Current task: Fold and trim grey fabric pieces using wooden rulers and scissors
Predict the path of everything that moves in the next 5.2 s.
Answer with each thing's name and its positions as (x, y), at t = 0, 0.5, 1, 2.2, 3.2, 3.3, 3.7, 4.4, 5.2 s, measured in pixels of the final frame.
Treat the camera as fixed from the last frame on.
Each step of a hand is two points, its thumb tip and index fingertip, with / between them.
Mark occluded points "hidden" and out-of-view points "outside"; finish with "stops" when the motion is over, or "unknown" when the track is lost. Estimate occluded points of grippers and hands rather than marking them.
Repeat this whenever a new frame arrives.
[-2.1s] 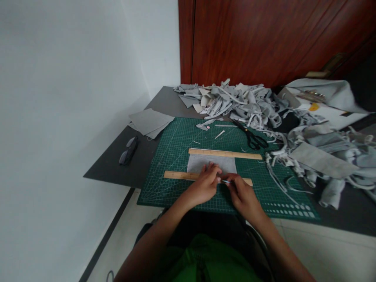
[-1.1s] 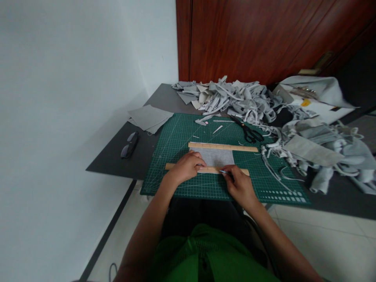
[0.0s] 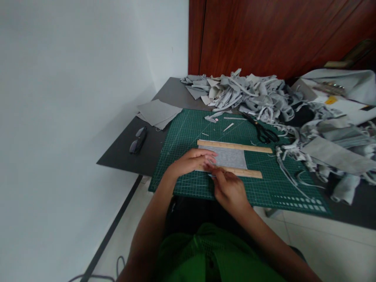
small white marking chalk: (210, 175) (202, 182) (202, 173) hidden hidden hidden hidden hidden hidden
left hand: (212, 158)/(217, 159) (212, 151)/(217, 163) (208, 147)/(218, 163) stops
right hand: (216, 177)/(211, 176) (209, 186)/(202, 183) (210, 176)/(201, 170) (204, 173)/(198, 170) (200, 173)/(194, 169) (198, 173)/(193, 168) (196, 170)/(193, 168) (210, 172)/(204, 171) (207, 173)/(203, 172)

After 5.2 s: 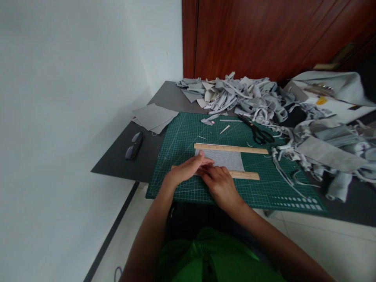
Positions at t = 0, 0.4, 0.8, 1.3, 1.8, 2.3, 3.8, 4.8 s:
small white marking chalk: hidden hidden hidden hidden hidden hidden (238, 177) (227, 178)
left hand: (203, 150)/(216, 165) (202, 149)/(216, 165) (206, 151)/(216, 166) (208, 152)/(216, 166) (211, 154)/(216, 166) (212, 156)/(216, 166) stops
right hand: (205, 177)/(201, 176) (221, 178)/(213, 179) (214, 177)/(208, 175) (240, 180)/(229, 179) (246, 180)/(236, 179) (251, 182)/(240, 180) (242, 179)/(237, 178) (229, 178)/(226, 178)

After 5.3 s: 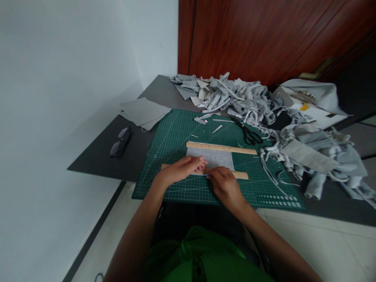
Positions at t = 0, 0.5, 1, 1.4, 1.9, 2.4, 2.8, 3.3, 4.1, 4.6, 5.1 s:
wooden ruler: (204, 172) (205, 172) (206, 171) (205, 171) (206, 172) (206, 172) (203, 171) (203, 173) (205, 173) (229, 175) (228, 175)
small white marking chalk: (207, 176) hidden hidden hidden hidden (239, 173) (244, 155) hidden hidden hidden hidden
left hand: (205, 157)/(209, 169) (204, 158)/(209, 168) (205, 157)/(208, 166) (205, 157)/(209, 168) (206, 157)/(208, 167) (212, 162)/(206, 173) (219, 177)/(215, 177) (215, 177)/(215, 176) stops
right hand: (210, 177)/(205, 175) (201, 176)/(196, 175) (190, 176)/(186, 172) (214, 178)/(207, 179) (241, 181)/(230, 180) (244, 175)/(239, 175) (245, 154)/(243, 152) (232, 173)/(229, 173) (237, 175)/(233, 177) (255, 175)/(250, 176) (232, 173)/(228, 174)

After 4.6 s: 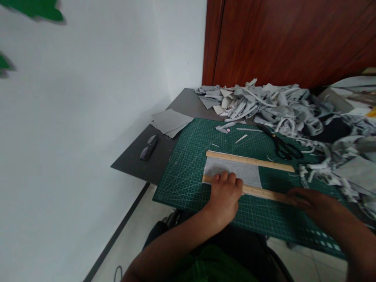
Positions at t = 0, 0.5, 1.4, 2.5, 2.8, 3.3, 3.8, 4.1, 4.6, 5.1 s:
left hand: (242, 190)/(238, 189) (240, 190)/(238, 188) (240, 189)/(238, 189) (263, 208)/(250, 189) (267, 212)/(249, 188) (265, 209)/(248, 185) (265, 209)/(247, 185) (266, 209)/(249, 184) stops
right hand: (291, 197)/(284, 197) (258, 189)/(253, 190) (263, 194)/(261, 196) (260, 193)/(255, 194) (261, 194)/(255, 192) (271, 197)/(264, 189) (270, 195)/(260, 187) (267, 194)/(258, 191) (266, 192)/(259, 191) (267, 191)/(260, 191)

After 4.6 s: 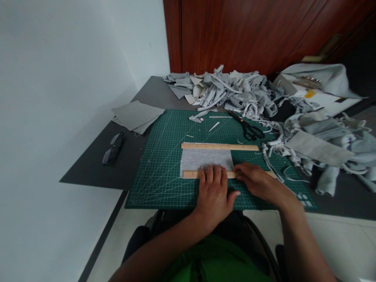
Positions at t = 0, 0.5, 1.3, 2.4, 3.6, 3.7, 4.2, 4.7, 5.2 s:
left hand: (239, 191)/(225, 168) (239, 192)/(224, 168) (241, 193)/(223, 169) (243, 195)/(221, 170) stops

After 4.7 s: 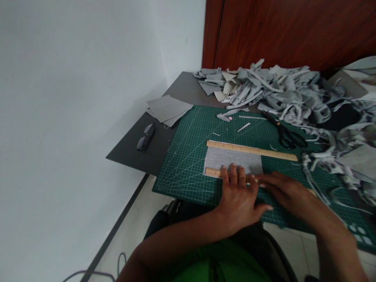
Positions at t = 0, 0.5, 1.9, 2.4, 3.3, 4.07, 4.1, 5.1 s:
left hand: (272, 206)/(252, 176) (272, 206)/(251, 176) (265, 198)/(252, 174) (265, 198)/(252, 174) (266, 199)/(252, 173) (267, 200)/(252, 173) stops
right hand: (264, 185)/(253, 181) (264, 186)/(254, 180) (276, 184)/(267, 181) (268, 182)/(257, 177) (271, 184)/(262, 181) (268, 182)/(261, 178) (268, 182)/(261, 176) (231, 147)/(231, 146)

